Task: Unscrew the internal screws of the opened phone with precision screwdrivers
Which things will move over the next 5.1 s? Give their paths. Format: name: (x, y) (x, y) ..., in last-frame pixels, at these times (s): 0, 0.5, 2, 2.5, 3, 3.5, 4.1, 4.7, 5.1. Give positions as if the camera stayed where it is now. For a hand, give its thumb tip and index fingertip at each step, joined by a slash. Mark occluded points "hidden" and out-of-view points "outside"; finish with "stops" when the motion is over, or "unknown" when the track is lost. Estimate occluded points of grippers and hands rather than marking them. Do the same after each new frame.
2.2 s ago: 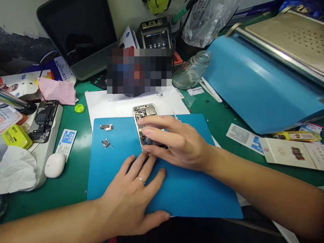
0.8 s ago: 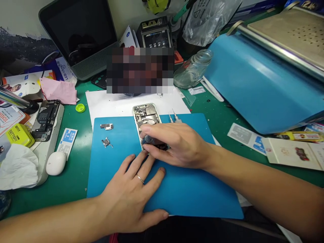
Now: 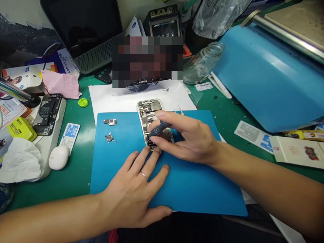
dark gray precision screwdriver with silver rings: (159, 129) (157, 130) (158, 130) (160, 128) (162, 127) (163, 126) (169, 126) (237, 89) (194, 123)
right hand: (153, 136)/(154, 116) (152, 138)/(153, 117) (153, 138)/(157, 115) (154, 136)/(161, 111) (155, 136)/(160, 111) (156, 134)/(158, 111) (160, 133)/(159, 114) (209, 95)/(222, 93) (193, 129)/(194, 113)

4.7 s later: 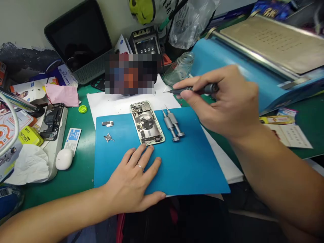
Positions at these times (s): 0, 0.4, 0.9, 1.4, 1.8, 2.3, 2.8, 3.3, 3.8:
dark gray precision screwdriver with silver rings: (198, 89) (178, 119) (182, 122) (174, 120) (172, 122) (195, 128) (189, 131) (199, 142) (184, 117)
right hand: (182, 95)/(189, 93) (178, 124)/(177, 111) (191, 134)/(182, 125) (181, 140)/(170, 131) (179, 142)/(175, 139) (208, 135)/(205, 131) (204, 138)/(199, 134) (213, 144)/(208, 142) (184, 117)/(187, 102)

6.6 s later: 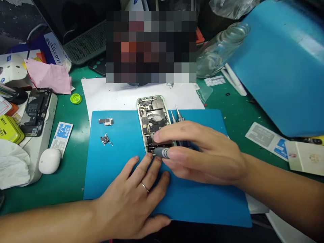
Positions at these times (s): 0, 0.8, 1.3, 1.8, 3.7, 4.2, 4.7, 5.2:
dark gray precision screwdriver with silver rings: (166, 153) (167, 152) (169, 149) (167, 151) (175, 156) (175, 142) stops
left hand: (173, 222)/(168, 174) (173, 222)/(168, 174) (173, 222)/(168, 174) (173, 221)/(168, 174) (171, 218)/(167, 174) (172, 219)/(167, 175) (171, 219)/(167, 174) (170, 221)/(168, 164)
right hand: (159, 155)/(153, 155) (166, 157)/(162, 157) (164, 152)/(164, 147) (166, 154)/(159, 143) (166, 162)/(167, 152) (164, 147)/(169, 136) (163, 147)/(173, 133) (164, 148)/(165, 134)

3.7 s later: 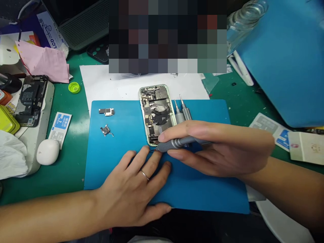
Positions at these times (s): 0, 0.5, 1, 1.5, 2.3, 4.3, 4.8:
dark gray precision screwdriver with silver rings: (181, 142) (182, 128) (182, 125) (180, 127) (183, 129) hidden (211, 184)
left hand: (172, 207)/(168, 165) (172, 208)/(168, 165) (171, 207)/(169, 165) (170, 209)/(170, 154) (173, 210)/(168, 152) unknown
right hand: (169, 151)/(176, 136) (168, 136)/(177, 120) (166, 136)/(181, 117) (168, 137)/(172, 119) (170, 140)/(184, 117) unknown

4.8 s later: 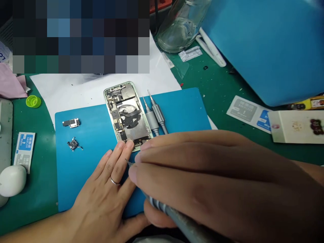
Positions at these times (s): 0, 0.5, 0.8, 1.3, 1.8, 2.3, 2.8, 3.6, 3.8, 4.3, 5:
dark gray precision screwdriver with silver rings: (167, 209) (153, 145) (134, 137) (141, 129) (134, 144) (132, 142) (131, 141) (127, 144) (130, 143) (132, 141) (137, 132)
right hand: (137, 177)/(126, 191) (133, 147)/(113, 142) (136, 141)/(105, 134) (135, 135)/(121, 117) (132, 150)/(117, 144) (128, 147)/(116, 142) (131, 146)/(115, 143) (135, 145)/(108, 140) (135, 146)/(113, 145) (139, 142)/(114, 148) (141, 134)/(117, 125)

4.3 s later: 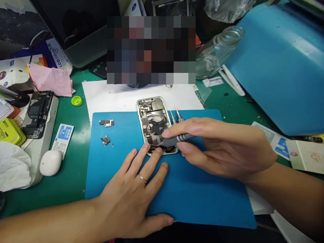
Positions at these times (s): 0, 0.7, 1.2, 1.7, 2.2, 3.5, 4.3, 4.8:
dark gray precision screwdriver with silver rings: (180, 138) (186, 131) (176, 136) (177, 135) (182, 133) (198, 125) (188, 129) (189, 128)
right hand: (177, 142)/(176, 137) (179, 135)/(186, 120) (170, 139)/(164, 132) (168, 140)/(163, 130) (172, 140)/(184, 115) (175, 133)/(189, 106) (175, 136)/(184, 117) (174, 136)/(182, 116)

